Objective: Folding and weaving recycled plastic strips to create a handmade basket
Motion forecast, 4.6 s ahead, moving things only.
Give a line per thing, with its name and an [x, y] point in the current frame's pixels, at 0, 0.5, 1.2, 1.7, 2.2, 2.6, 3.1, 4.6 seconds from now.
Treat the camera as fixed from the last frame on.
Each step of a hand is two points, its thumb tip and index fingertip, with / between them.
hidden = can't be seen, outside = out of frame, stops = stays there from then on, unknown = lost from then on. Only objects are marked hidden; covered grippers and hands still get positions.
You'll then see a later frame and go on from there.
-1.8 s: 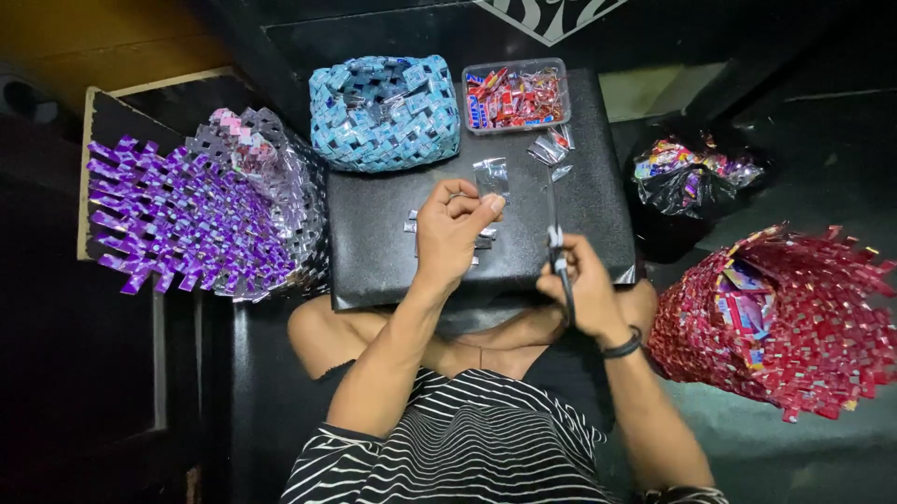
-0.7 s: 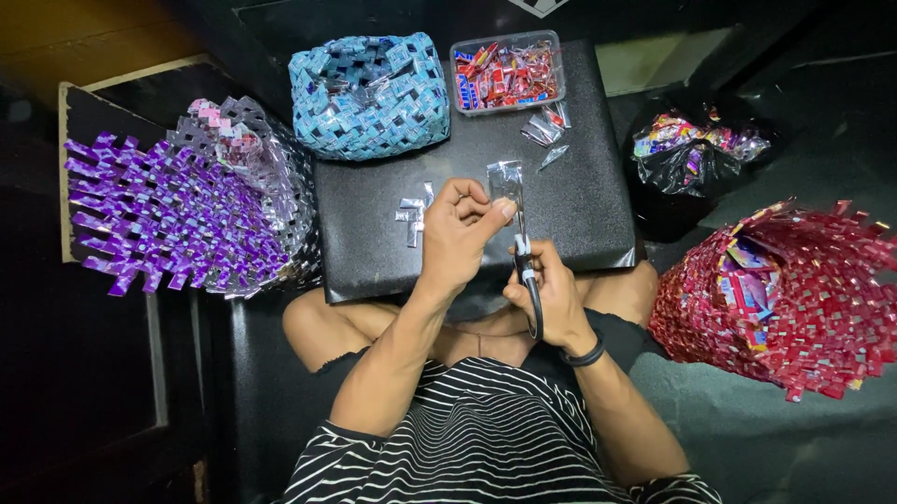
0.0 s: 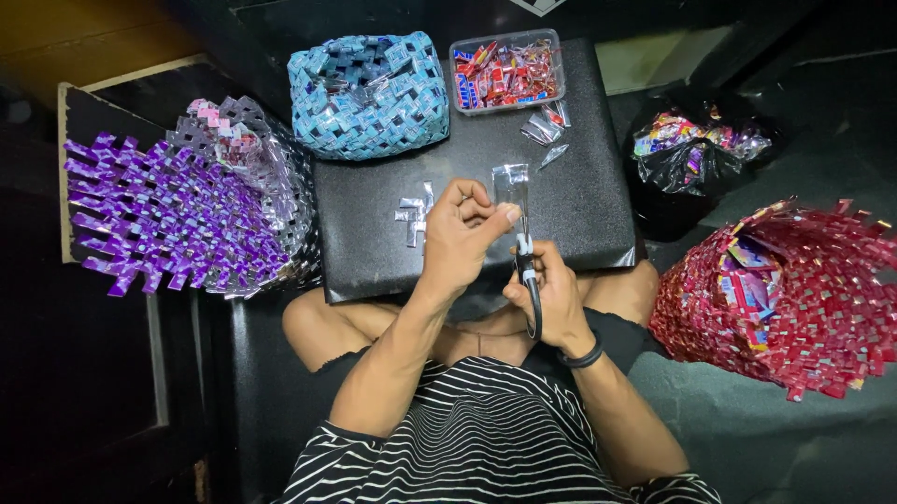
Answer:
black and grey scissors: [526, 252] [528, 251] [529, 247] [537, 214] [497, 191] stops
silver wrapper strip: [510, 188] [515, 193] [515, 197] [498, 186] [485, 183] [482, 187] [470, 195] [485, 195]
left hand: [516, 208]/[488, 202] [523, 219]/[495, 209] [528, 221]/[499, 214] [507, 207]/[488, 199] [494, 206]/[478, 197] [492, 208]/[476, 200] [476, 218]/[464, 209] [489, 209]/[474, 198]
right hand: [500, 287]/[514, 251] [505, 284]/[519, 251] [509, 273]/[523, 252] [536, 248]/[565, 222] [571, 200]/[572, 185] [575, 176]/[584, 178] [558, 77]/[542, 57] [496, 204]/[497, 199]

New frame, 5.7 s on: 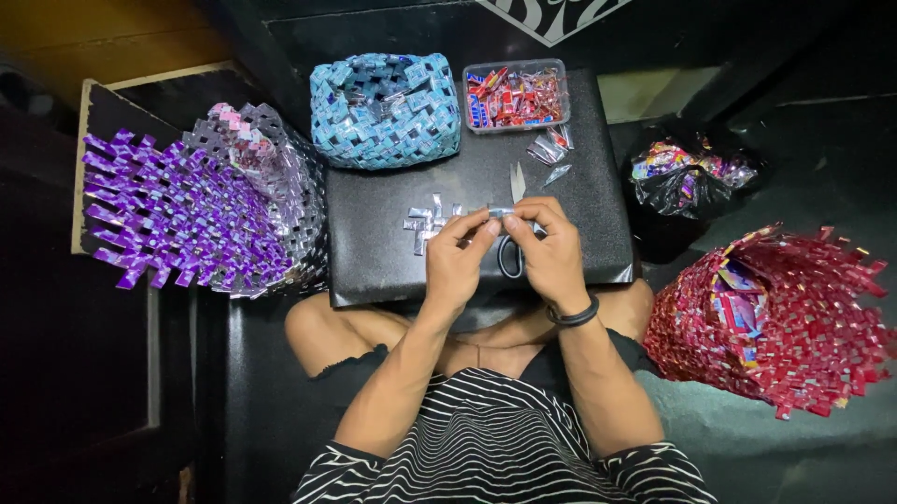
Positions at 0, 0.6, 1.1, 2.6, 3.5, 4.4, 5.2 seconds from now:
silver wrapper strip: [500, 213] [506, 218] [502, 218] [516, 231] [511, 230] [524, 247] [516, 255]
left hand: [497, 227]/[493, 214] [498, 229]/[500, 223] [508, 234]/[501, 224] [513, 243]/[512, 235] [509, 243]/[512, 238] [527, 275]/[502, 220] [505, 252]/[491, 235]
right hand: [506, 221]/[507, 219] [512, 227]/[513, 228] [513, 231]/[511, 229] [526, 238]/[526, 243] [515, 245]/[515, 236] [536, 242]/[529, 245] [528, 267]/[535, 275]

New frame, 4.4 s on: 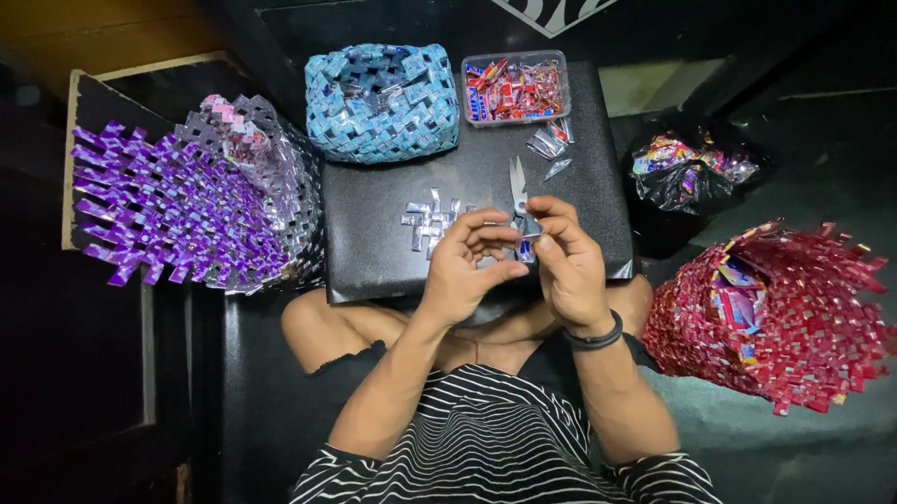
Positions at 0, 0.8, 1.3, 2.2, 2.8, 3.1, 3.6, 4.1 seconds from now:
silver wrapper strip: [526, 244] [518, 252] [522, 228] [516, 224] [515, 221] [513, 223] [508, 220] [515, 214]
left hand: [528, 272]/[503, 216] [506, 248]/[492, 231] [508, 239]/[511, 226] [505, 229]/[504, 212] [501, 230]/[498, 214] [500, 227]/[499, 214] [510, 233]/[502, 210] [501, 218]/[500, 213]
right hand: [538, 239]/[531, 241] [529, 264]/[536, 272] [531, 237]/[532, 223] [528, 235]/[529, 212] [524, 231]/[526, 207] [521, 233]/[524, 216] [523, 231]/[526, 209] [526, 224]/[528, 203]

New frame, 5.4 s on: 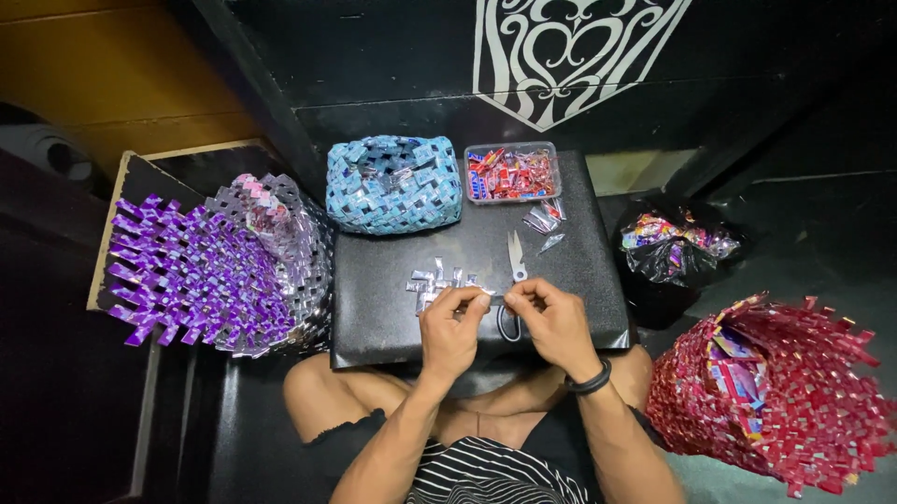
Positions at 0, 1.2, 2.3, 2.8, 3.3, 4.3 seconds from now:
small woven silver piece: [440, 283] [440, 283] [442, 299] [453, 309] [458, 327] [460, 327]
left hand: [485, 296]/[488, 300] [480, 295]/[482, 299] [455, 310]/[452, 295] [463, 308]/[465, 296] [464, 307]/[462, 303] [463, 310]/[464, 304]
right hand: [508, 300]/[508, 300] [516, 302]/[503, 293] [497, 303]/[495, 294] [492, 309]/[488, 298] [482, 314]/[480, 303] [480, 311]/[484, 299]

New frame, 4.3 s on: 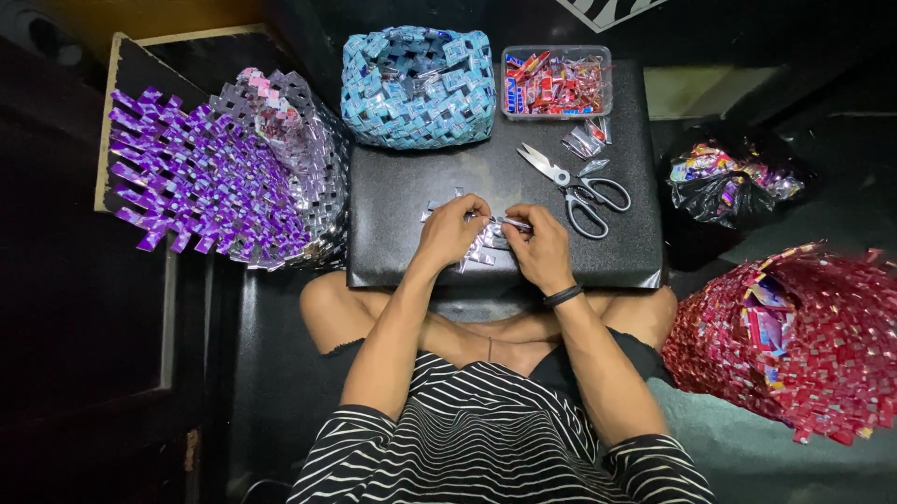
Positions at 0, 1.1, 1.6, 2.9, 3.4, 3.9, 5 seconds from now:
silver wrapper strip: [512, 221] [506, 219] [504, 221] [496, 219] [493, 220] [494, 222] [505, 221]

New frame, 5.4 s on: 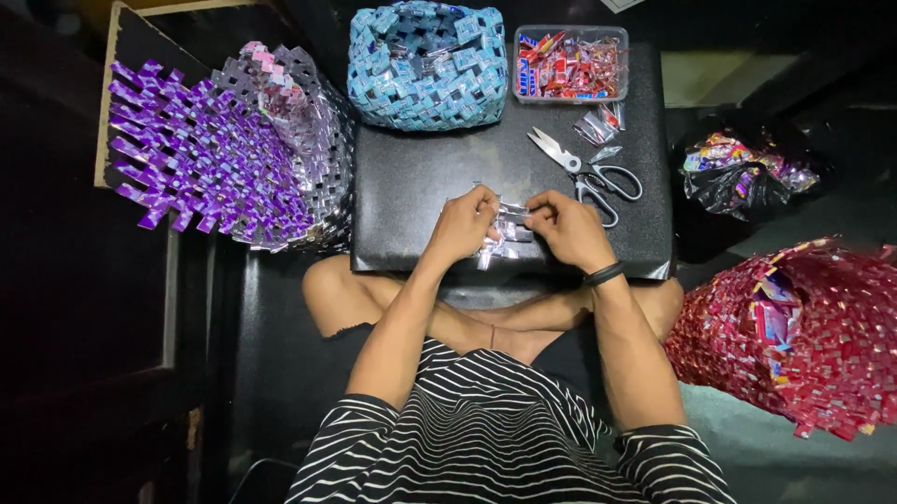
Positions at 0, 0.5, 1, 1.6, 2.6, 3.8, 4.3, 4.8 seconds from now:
small woven silver piece: [499, 232] [496, 231] [498, 222] [522, 228] [524, 243] [532, 220] [542, 218] [545, 219]
left hand: [494, 211]/[497, 216] [490, 203]/[495, 207] [497, 193]/[488, 164] [518, 209]/[522, 189] [518, 223]/[525, 204] [532, 199]/[534, 206] [543, 211]/[541, 214] [545, 211]/[542, 215]
right hand: [532, 228]/[530, 210] [507, 211]/[506, 201] [519, 207]/[516, 203] [540, 204]/[540, 198] [551, 222]/[551, 203] [547, 202]/[546, 203] [563, 201]/[555, 206] [564, 201]/[557, 208]

